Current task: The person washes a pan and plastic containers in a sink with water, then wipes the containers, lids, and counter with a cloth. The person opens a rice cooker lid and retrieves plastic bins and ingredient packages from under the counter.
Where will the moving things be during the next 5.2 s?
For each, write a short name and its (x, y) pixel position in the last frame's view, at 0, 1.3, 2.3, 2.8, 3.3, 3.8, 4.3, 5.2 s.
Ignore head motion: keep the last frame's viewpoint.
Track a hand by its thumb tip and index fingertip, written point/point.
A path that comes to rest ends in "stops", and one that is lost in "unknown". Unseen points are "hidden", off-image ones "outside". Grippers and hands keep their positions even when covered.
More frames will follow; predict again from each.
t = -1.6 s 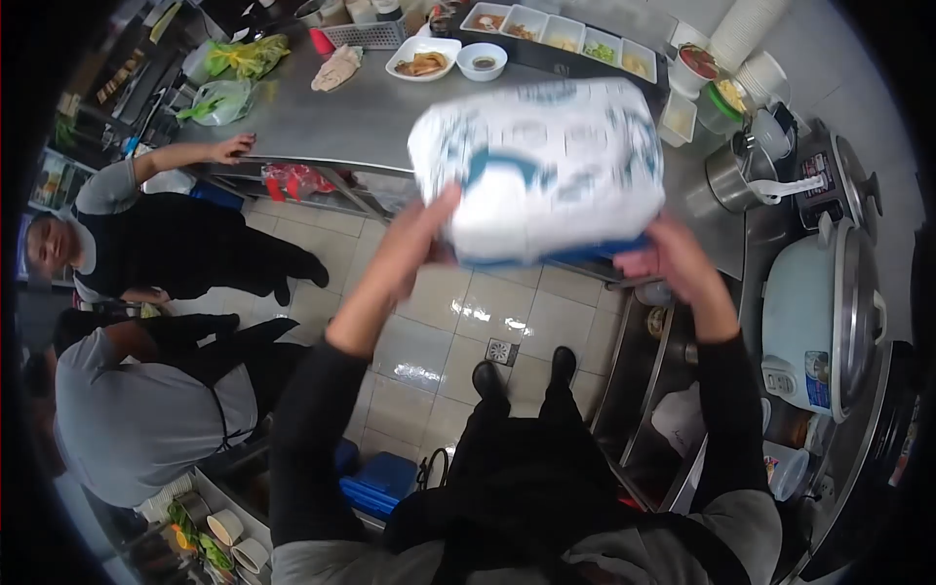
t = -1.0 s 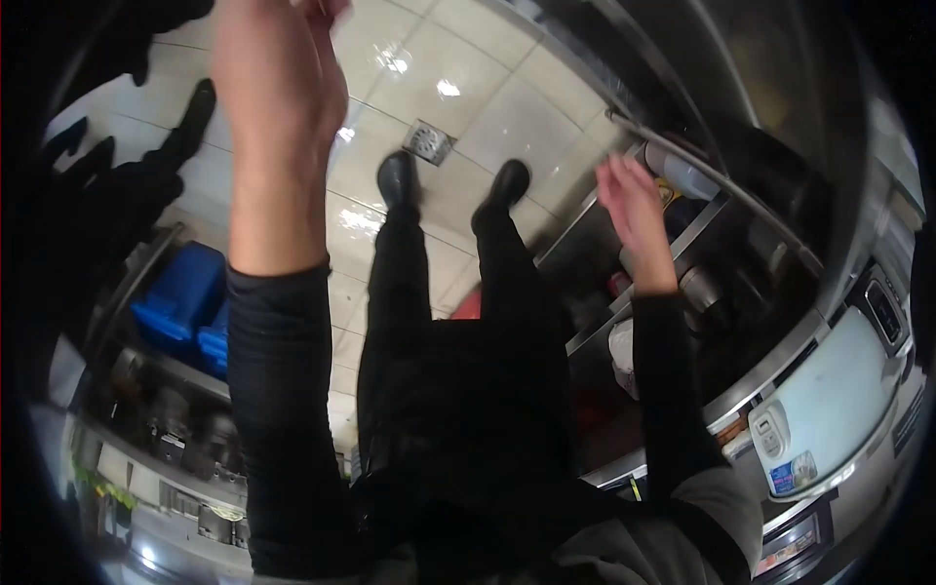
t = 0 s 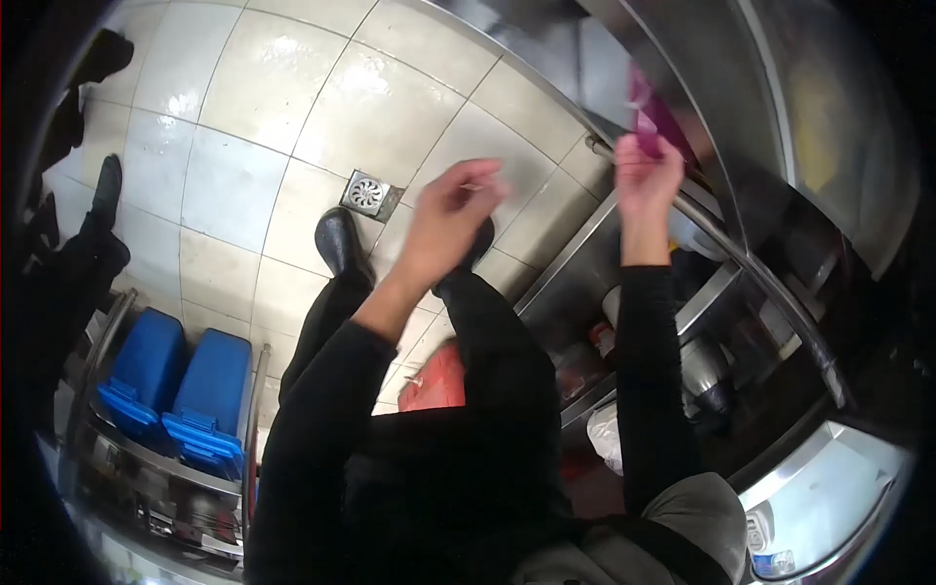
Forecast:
pink bin lid with white handle: (655, 117) (438, 179) (625, 152) (643, 155) (637, 158) hidden hidden hidden
clear rectangular plastic bin: (604, 76) (641, 142) (704, 213) hidden hidden hidden hidden hidden
white and red ingredient package: hidden (654, 156) (656, 346) (540, 359) (546, 355) (619, 162) (570, 276) outside
left hand: (498, 186)/(495, 160) (304, 239)/(308, 201) (531, 142)/(516, 92) (590, 123)/(560, 101) (593, 77)/(569, 55) (451, 229)/(417, 189) (371, 337)/(366, 305) unknown
right hand: (668, 136)/(657, 129) (636, 234)/(619, 229) (650, 375)/(643, 351) (544, 381)/(534, 357) (549, 375)/(542, 351) (648, 183)/(654, 163) (602, 272)/(608, 250) outside

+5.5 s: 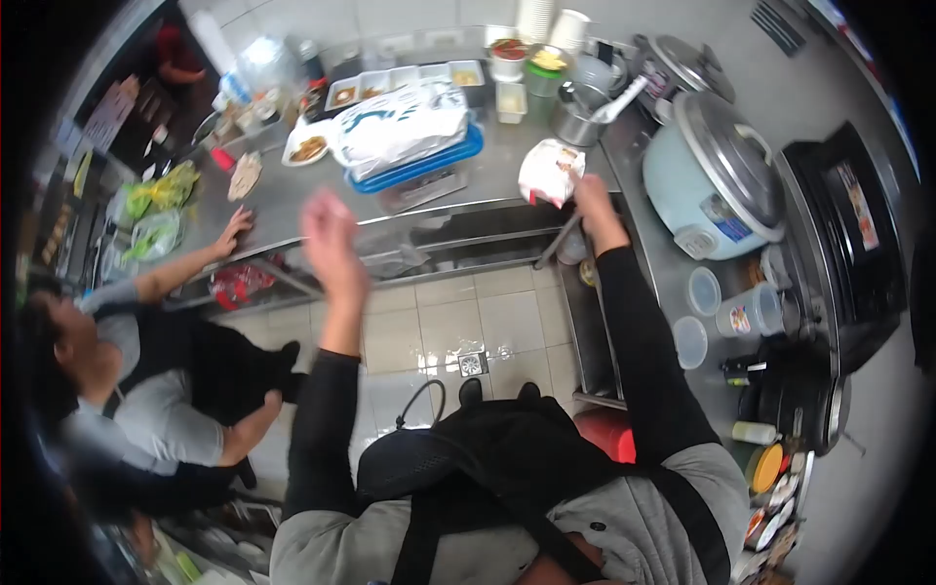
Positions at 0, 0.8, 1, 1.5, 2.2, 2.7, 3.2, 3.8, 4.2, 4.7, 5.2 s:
blue-lidded plastic bin topped with a white printed bag: (409, 142) (409, 142) (409, 142) (403, 137) (531, 300) (515, 252) (526, 248) stops
white and red ingredient package: (551, 173) (525, 137) (525, 137) (525, 137) (525, 137) (525, 137) (525, 137) (541, 150) (564, 245) (628, 362) (625, 322)
left hand: (329, 209)/(326, 198) (180, 23)/outside (125, 92)/(154, 53) (326, 149)/(343, 149) (499, 297)/(492, 301) (477, 249)/(475, 248) (511, 285)/(510, 280) (518, 170)/(515, 145) (533, 238)/(539, 220) (622, 346)/(608, 344) (621, 320)/(620, 307)
right hand: (572, 170)/(575, 173) outside outside (470, 113)/(463, 125) (577, 290)/(570, 302) (548, 235)/(543, 238) (547, 309)/(542, 318) (570, 399)/(564, 407) (609, 449)/(605, 452) (692, 393)/(694, 393) (662, 359)/(685, 345)

